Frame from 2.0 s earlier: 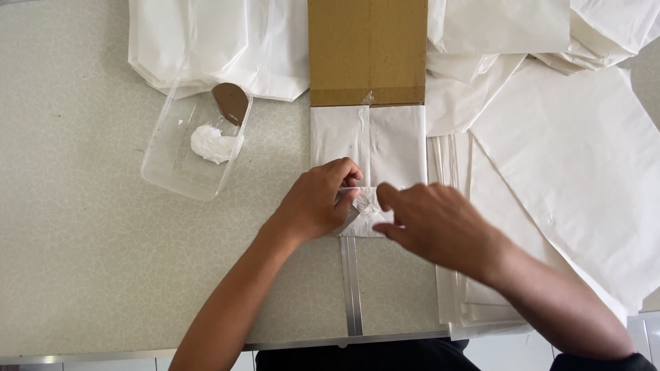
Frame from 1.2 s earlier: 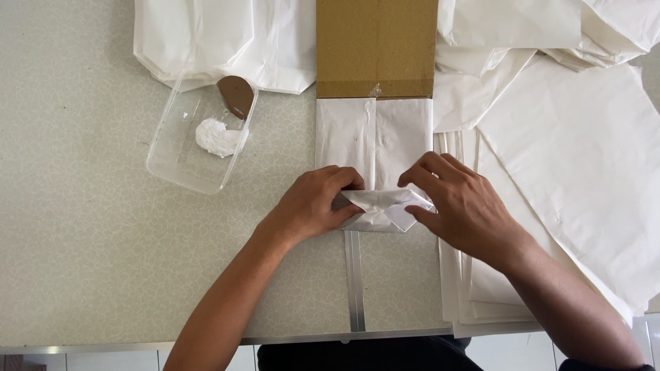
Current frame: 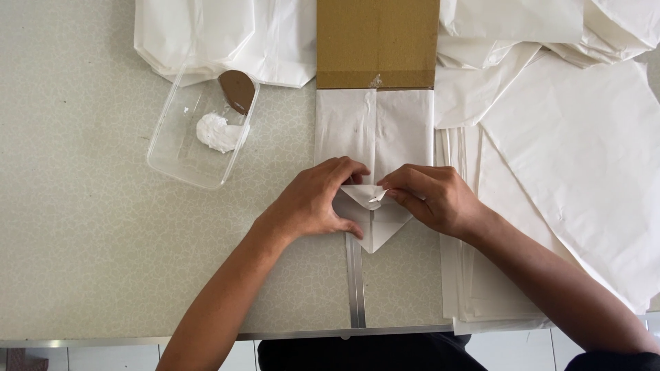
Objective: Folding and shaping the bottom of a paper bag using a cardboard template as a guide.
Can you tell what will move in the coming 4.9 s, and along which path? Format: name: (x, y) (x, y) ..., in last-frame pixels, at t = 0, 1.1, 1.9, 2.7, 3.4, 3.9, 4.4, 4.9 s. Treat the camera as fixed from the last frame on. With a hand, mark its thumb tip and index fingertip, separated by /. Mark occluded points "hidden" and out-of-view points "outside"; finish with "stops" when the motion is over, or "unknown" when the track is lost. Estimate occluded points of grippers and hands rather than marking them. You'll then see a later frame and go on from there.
left hand: (363, 240)/(367, 175) (355, 187)/(354, 185) (368, 181)/(364, 181) (361, 234)/(372, 150) (361, 255)/(352, 210) (361, 221)/(351, 209) (360, 241)/(362, 201) (355, 227)/(357, 208)
right hand: (389, 190)/(388, 192) (377, 233)/(382, 233) (384, 181)/(390, 180) (381, 184)/(374, 186) (378, 253)/(375, 245) (383, 231)/(375, 210) (400, 242)/(377, 208) (392, 210)/(388, 211)

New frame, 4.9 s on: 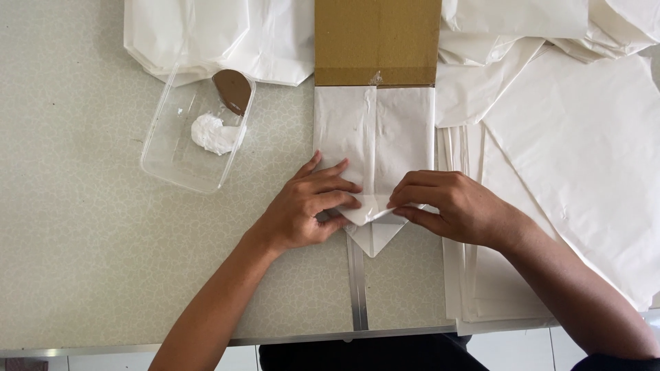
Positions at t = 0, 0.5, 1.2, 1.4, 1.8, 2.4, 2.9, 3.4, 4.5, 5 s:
left hand: (357, 228)/(359, 209) (360, 200)/(356, 201) (354, 172)/(351, 181) (354, 176)/(355, 174) (373, 200)/(358, 163) (343, 220)/(362, 178) (354, 237)/(365, 184) (357, 208)/(359, 181) (356, 197)/(345, 187) (349, 200)/(351, 181)
right hand: (395, 211)/(390, 213) (395, 203)/(393, 205) (391, 198)/(397, 197) (374, 200)/(377, 195) (375, 214)/(395, 205) (376, 214)/(379, 206) (407, 227)/(403, 190) (420, 233)/(395, 190) (386, 187)/(396, 180) (384, 198)/(390, 187)

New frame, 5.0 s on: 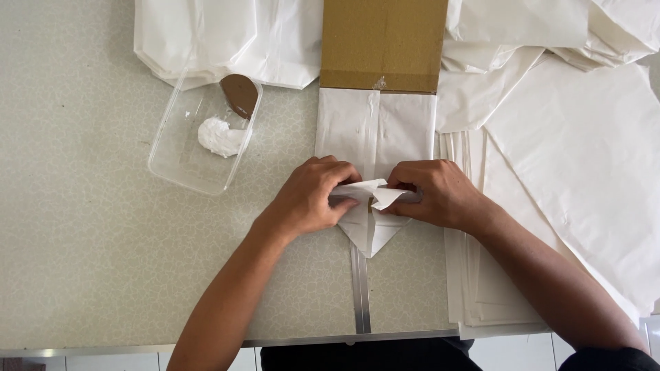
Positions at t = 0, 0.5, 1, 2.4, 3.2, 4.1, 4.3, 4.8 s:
left hand: (352, 205)/(355, 186) (358, 197)/(358, 194) (361, 192)/(362, 178) (364, 207)/(358, 177) (355, 197)/(344, 177) (359, 169)/(363, 173) (360, 163)/(361, 168) (375, 225)/(356, 191)
right hand: (387, 203)/(393, 192) (390, 201)/(389, 193) (377, 268)/(395, 239) (381, 196)/(385, 177) (394, 180)/(390, 171) (389, 162)/(386, 172) (389, 163)/(385, 160) (383, 161)/(380, 153)

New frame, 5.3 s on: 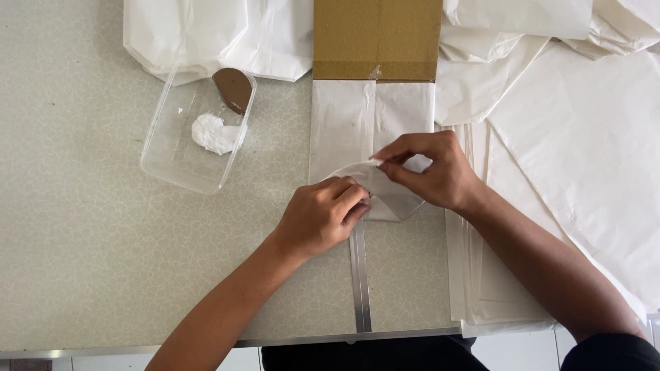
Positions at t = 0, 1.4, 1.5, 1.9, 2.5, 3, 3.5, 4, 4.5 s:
left hand: (364, 206)/(362, 202) (369, 201)/(364, 180) (370, 202)/(365, 175) (369, 173)/(365, 175) (364, 162)/(366, 168) (371, 166)/(373, 172) (369, 167)/(372, 167) (367, 172)/(369, 172) (369, 189)/(373, 178)
right hand: (380, 168)/(376, 158) (377, 194)/(364, 193) (378, 188)/(368, 165) (385, 181)/(377, 136) (387, 162)/(385, 152) (380, 160)/(378, 151) (386, 175)/(381, 137) (375, 205)/(383, 142) (372, 199)/(373, 161)

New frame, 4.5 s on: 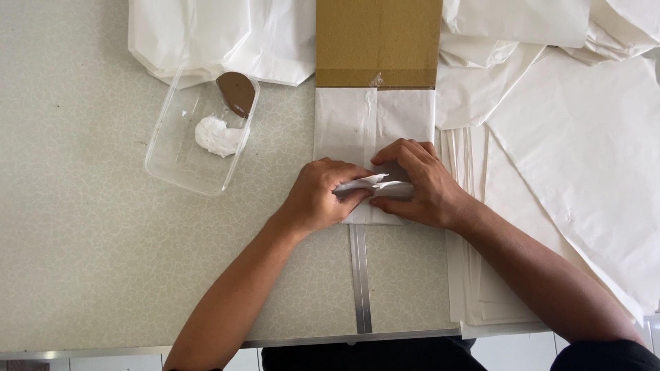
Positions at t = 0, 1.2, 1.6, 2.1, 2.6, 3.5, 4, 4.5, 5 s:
left hand: (371, 192)/(375, 181) (371, 210)/(364, 179) (373, 205)/(361, 195) (371, 207)/(365, 186) (371, 207)/(356, 193) (362, 195)/(360, 195) (339, 181)/(344, 186) (364, 205)/(363, 208) (366, 212)/(365, 212)
right hand: (374, 202)/(375, 164) (385, 177)/(378, 175) (383, 180)/(377, 175) (385, 186)/(381, 164) (387, 189)/(373, 190) (381, 207)/(382, 202) (391, 199)/(387, 201) (385, 201)/(381, 196) (372, 213)/(380, 205)

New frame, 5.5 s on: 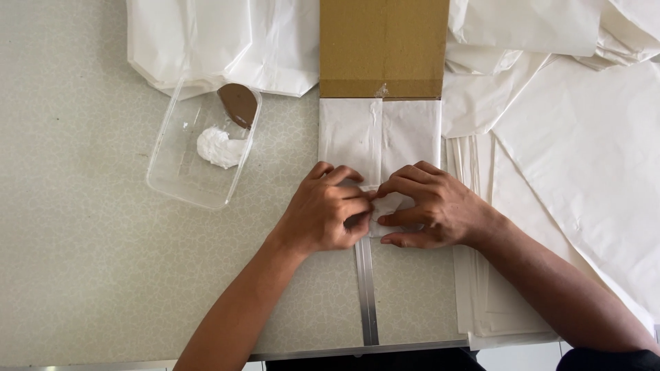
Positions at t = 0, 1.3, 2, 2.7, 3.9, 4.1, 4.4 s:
left hand: (370, 213)/(368, 213) (346, 200)/(349, 199) (374, 215)/(366, 198) (373, 219)/(367, 201) (359, 211)/(357, 201) (364, 222)/(361, 212) (363, 220)/(357, 216)
right hand: (380, 234)/(387, 222) (392, 202)/(389, 188) (396, 208)/(398, 188) (384, 230)/(385, 187) (384, 224)/(389, 205) (376, 231)/(382, 210) (392, 226)/(398, 209)

